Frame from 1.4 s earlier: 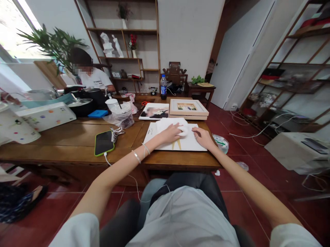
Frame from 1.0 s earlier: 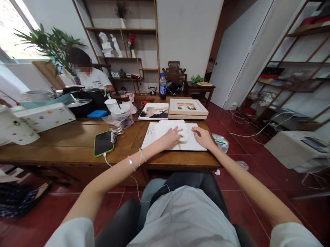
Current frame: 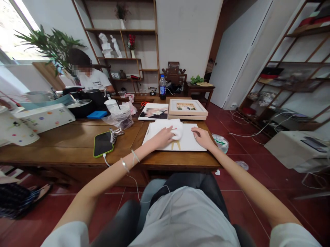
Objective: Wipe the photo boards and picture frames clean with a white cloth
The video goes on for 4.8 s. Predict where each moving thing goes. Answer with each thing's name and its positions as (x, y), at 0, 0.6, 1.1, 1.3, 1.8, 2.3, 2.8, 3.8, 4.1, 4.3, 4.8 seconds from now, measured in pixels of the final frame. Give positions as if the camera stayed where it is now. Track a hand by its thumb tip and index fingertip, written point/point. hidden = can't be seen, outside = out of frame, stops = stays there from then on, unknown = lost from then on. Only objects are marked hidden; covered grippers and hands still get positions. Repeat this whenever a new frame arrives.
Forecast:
white cloth: (168, 129) (166, 138) (158, 134) (153, 147) (151, 128) (149, 137) (153, 130) (158, 136) (161, 126) (162, 129) (160, 140)
left hand: (173, 138)/(174, 138) (171, 149)/(172, 151) (165, 143)/(165, 144) (160, 160)/(159, 163) (159, 136)/(157, 136) (152, 148)/(154, 148) (157, 138)/(158, 140) (162, 147)/(164, 148) (170, 134)/(169, 133) (168, 138)/(172, 136) (164, 150)/(167, 151)

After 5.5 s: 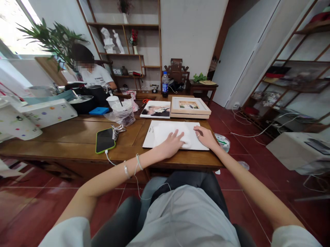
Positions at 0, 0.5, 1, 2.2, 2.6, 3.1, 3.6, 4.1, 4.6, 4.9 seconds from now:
white cloth: (172, 134) (172, 137) (176, 127) (185, 139) (184, 140) (182, 123) (179, 128) (179, 134) (177, 131) (176, 148)
left hand: (176, 144)/(183, 144) (176, 146)/(181, 146) (182, 135)/(188, 135) (190, 146)/(193, 145) (192, 152)/(195, 151) (194, 127)/(192, 128) (187, 137)/(188, 137) (186, 143)/(189, 143) (186, 142)/(187, 140) (183, 163)/(183, 162)

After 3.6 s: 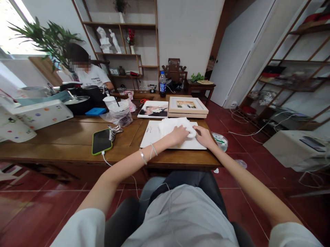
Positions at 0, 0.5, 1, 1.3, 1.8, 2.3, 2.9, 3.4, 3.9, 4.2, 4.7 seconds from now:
white cloth: (177, 128) (177, 133) (175, 131) (174, 148) (173, 124) (173, 145) (171, 125) (172, 134) (170, 135) (170, 124) (165, 144)
left hand: (185, 137)/(186, 137) (184, 143)/(187, 142) (184, 142)/(185, 140) (181, 163)/(181, 161) (184, 134)/(184, 131) (179, 157)/(182, 157) (179, 135)/(181, 133) (177, 143)/(180, 143) (176, 146)/(179, 146) (177, 132)/(180, 129) (169, 156)/(173, 158)

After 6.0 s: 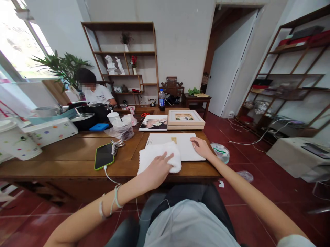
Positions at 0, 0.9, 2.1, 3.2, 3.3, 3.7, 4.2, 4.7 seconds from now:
white cloth: (160, 157) (155, 157) (150, 160) (145, 161) (145, 161) (154, 139) (153, 147) (156, 143)
left hand: (166, 169)/(170, 170) (162, 167)/(164, 169) (156, 172)/(156, 176) (148, 175)/(148, 180) (149, 175)/(149, 181) (161, 148)/(159, 150) (158, 154)/(161, 157) (159, 152)/(161, 154)

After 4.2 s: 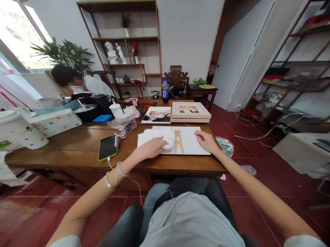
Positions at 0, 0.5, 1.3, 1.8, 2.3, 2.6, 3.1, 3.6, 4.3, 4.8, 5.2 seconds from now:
white cloth: (157, 140) (159, 136) (161, 151) (168, 128) (172, 145) (172, 150) (174, 128) (178, 149) (181, 131) (186, 153) (178, 130)
left hand: (161, 147)/(164, 150) (163, 145)/(164, 147) (168, 163)/(168, 165) (178, 133)/(177, 136) (178, 157)/(181, 158) (176, 164)/(180, 167) (186, 134)/(183, 136) (187, 163)/(188, 162) (190, 139)/(193, 138) (195, 169)/(197, 167) (191, 138)/(188, 137)

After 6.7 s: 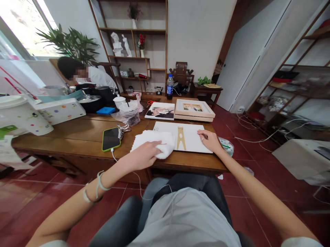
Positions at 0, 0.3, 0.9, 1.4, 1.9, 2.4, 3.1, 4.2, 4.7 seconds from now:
white cloth: (154, 144) (159, 127) (159, 142) (168, 125) (165, 145) (173, 125) (174, 136) (183, 129) (191, 147)
left hand: (154, 155)/(157, 159) (166, 135)/(166, 135) (166, 154)/(164, 156) (179, 133)/(176, 133) (172, 160)/(171, 160) (184, 133)/(183, 132) (184, 146)/(184, 145) (196, 140)/(195, 137) (202, 164)/(202, 161)
right hand: (201, 135)/(197, 134) (201, 136)/(196, 134) (201, 135)/(196, 134) (201, 136)/(196, 134) (201, 136)/(196, 134) (201, 136)/(196, 134) (201, 136)/(196, 134) (203, 137)/(197, 133) (205, 130)/(200, 128)

